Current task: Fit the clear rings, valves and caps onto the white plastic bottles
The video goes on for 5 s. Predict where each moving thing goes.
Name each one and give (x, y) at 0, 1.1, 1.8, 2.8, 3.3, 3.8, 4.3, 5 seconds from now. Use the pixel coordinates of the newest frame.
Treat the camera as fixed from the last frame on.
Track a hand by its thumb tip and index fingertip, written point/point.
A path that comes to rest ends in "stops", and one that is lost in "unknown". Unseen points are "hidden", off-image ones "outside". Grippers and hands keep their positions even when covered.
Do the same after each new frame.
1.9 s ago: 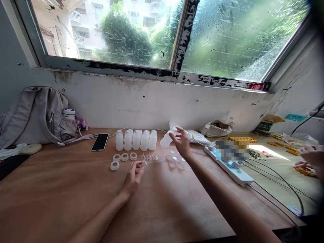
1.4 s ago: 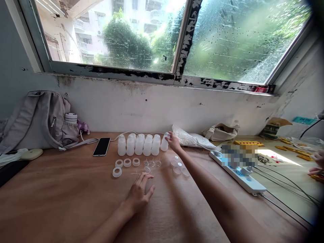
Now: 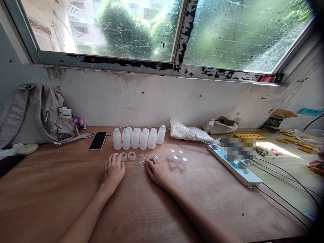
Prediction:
clear screw ring: (113, 162) (136, 169) (138, 174) (141, 171) (141, 172) (141, 170) (141, 171) (143, 173)
clear nipple valve: (143, 162) (145, 167) (141, 173) stops
left hand: (122, 162)/(124, 156) (141, 176)/(138, 165) (141, 178)/(143, 168) (139, 173)/(141, 165) (140, 174)/(142, 169) (140, 174)/(142, 168) (139, 175)/(141, 168) (142, 169)/(142, 170)
right hand: (147, 167)/(145, 162) (147, 169)/(145, 166) (145, 178)/(139, 172) (142, 172)/(141, 167) (144, 174)/(142, 171) (144, 174)/(142, 170) (143, 173)/(142, 172) (143, 169)/(141, 169)

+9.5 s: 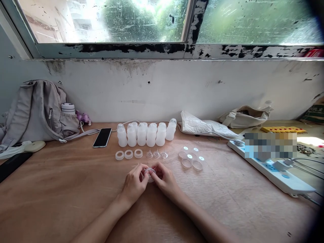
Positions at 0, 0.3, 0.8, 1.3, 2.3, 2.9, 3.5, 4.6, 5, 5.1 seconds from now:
white plastic bottle: (163, 125) (163, 125) (163, 125) (163, 125) (162, 127) (154, 119) (156, 165) (152, 169) (153, 171) (153, 172)
clear screw ring: (150, 175) (149, 174) (148, 173) (144, 173) (137, 167) (134, 165) (137, 160) (139, 162) stops
clear nipple valve: (150, 172) (149, 171) (150, 170) (149, 172) (139, 165) (134, 163) (133, 159) stops
left hand: (147, 173)/(150, 172) (147, 177)/(150, 171) (142, 171)/(147, 168) (149, 176)/(150, 169) (140, 168)/(141, 164) (138, 165)/(140, 160) (136, 158)/(136, 156) (137, 160)/(139, 155) stops
right hand: (151, 172)/(152, 173) (152, 175)/(152, 173) (152, 168)/(152, 166) (153, 170)/(154, 173) (154, 113)/(158, 117) (159, 112)/(159, 106) (151, 172)/(155, 155) (152, 172)/(154, 167) (153, 176)/(157, 165) (152, 177)/(157, 165)

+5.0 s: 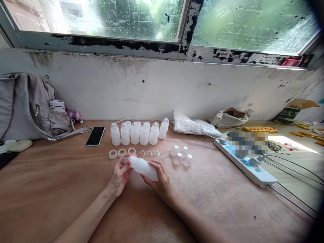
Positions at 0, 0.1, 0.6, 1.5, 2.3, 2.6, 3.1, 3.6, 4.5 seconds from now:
white plastic bottle: (145, 169) (145, 169) (149, 172) (140, 175) (137, 178) (139, 181) (139, 181) (134, 169) (138, 173)
clear screw ring: (132, 161) (132, 161) (136, 163) (130, 167) (129, 169) (128, 171) (127, 169) (132, 154) (146, 161)
clear nipple valve: (127, 159) (128, 159) (131, 159) (126, 162) (124, 164) (123, 165) (123, 163) (131, 147) (150, 156)
clear dome cap: (177, 160) (177, 160) (177, 160) (177, 160) (177, 160) (177, 160) (177, 160) (177, 160) (173, 153)
left hand: (130, 160)/(131, 155) (130, 161)/(131, 155) (131, 162)/(131, 152) (130, 160)/(130, 157) (133, 162)/(134, 162) (133, 165)/(132, 165) (130, 162)/(132, 159) (129, 158)/(134, 157) (142, 171)/(140, 160)
right hand: (145, 174)/(149, 163) (144, 175)/(149, 164) (151, 160)/(142, 171) (139, 178)/(140, 173) (137, 189)/(138, 172) (139, 190)/(140, 179) (138, 184)/(137, 175) (156, 159)/(154, 159) (172, 151)/(170, 148)

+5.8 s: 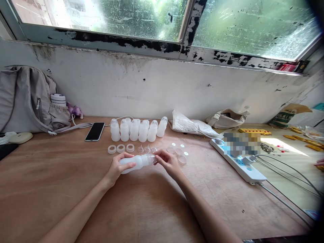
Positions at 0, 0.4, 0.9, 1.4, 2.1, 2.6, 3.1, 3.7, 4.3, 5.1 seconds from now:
white plastic bottle: (131, 164) (127, 164) (128, 164) (134, 176) (137, 178) (136, 169) (141, 146) (154, 116) (154, 125) (155, 123)
clear screw ring: (144, 160) (141, 162) (142, 162) (147, 178) (150, 180) (149, 167) (153, 142) (157, 110) (156, 121) (156, 119)
clear nipple valve: (150, 159) (147, 162) (148, 162) (153, 179) (155, 181) (155, 166) (158, 140) hidden hidden hidden
clear dome cap: (152, 159) (148, 162) (149, 162) (154, 179) (156, 181) (156, 166) (159, 140) (159, 106) (157, 117) (156, 117)
clear screw ring: (130, 148) (130, 148) (130, 148) (130, 148) (130, 148) (130, 148) (130, 148) (130, 148) (130, 148) (131, 159)
left hand: (136, 163)/(134, 159) (132, 163)/(130, 159) (133, 164)/(131, 159) (134, 163)/(136, 170) (132, 163)/(136, 173) (130, 158)/(135, 164) (126, 153)/(127, 150) (127, 156)/(130, 151) (130, 156)/(131, 147) (133, 160)/(132, 160)
right hand: (155, 156)/(154, 156) (152, 161)/(151, 159) (153, 159)/(152, 160) (149, 159)/(144, 169) (149, 160)/(149, 173) (155, 152)/(152, 160) (162, 136)/(158, 134) (157, 107)/(156, 104) (155, 118)/(154, 116) (156, 153)/(156, 145)

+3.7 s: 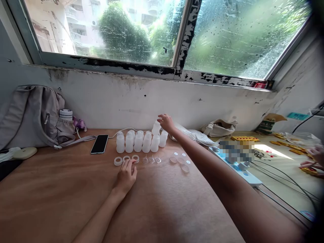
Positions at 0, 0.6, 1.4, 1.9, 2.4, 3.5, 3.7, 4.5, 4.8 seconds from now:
white plastic bottle: (156, 128) (156, 136) (158, 134) stops
clear screw ring: (158, 122) (157, 132) stops
clear dome cap: (160, 119) (158, 129) stops
clear screw ring: (135, 159) (135, 159) (138, 170) (145, 171) (147, 172) (147, 177) stops
clear nipple valve: (158, 161) (158, 161) (159, 160) (156, 165) (152, 171) (148, 176) (149, 178) (147, 172) (147, 173)
left hand: (134, 167)/(137, 162) (137, 168)/(137, 158) (140, 172)/(139, 171) (150, 177)/(147, 165) (151, 178)/(148, 167) (146, 174)/(148, 173) (147, 176)/(147, 177) (144, 181)/(148, 174) (143, 179)/(145, 176)
right hand: (159, 120)/(157, 117) (157, 129)/(156, 128) (160, 163)/(159, 156) (159, 167)/(157, 161) (155, 175)/(150, 167) (150, 176)/(146, 173) (150, 177)/(148, 177) (153, 180)/(149, 175) (154, 180)/(151, 176)

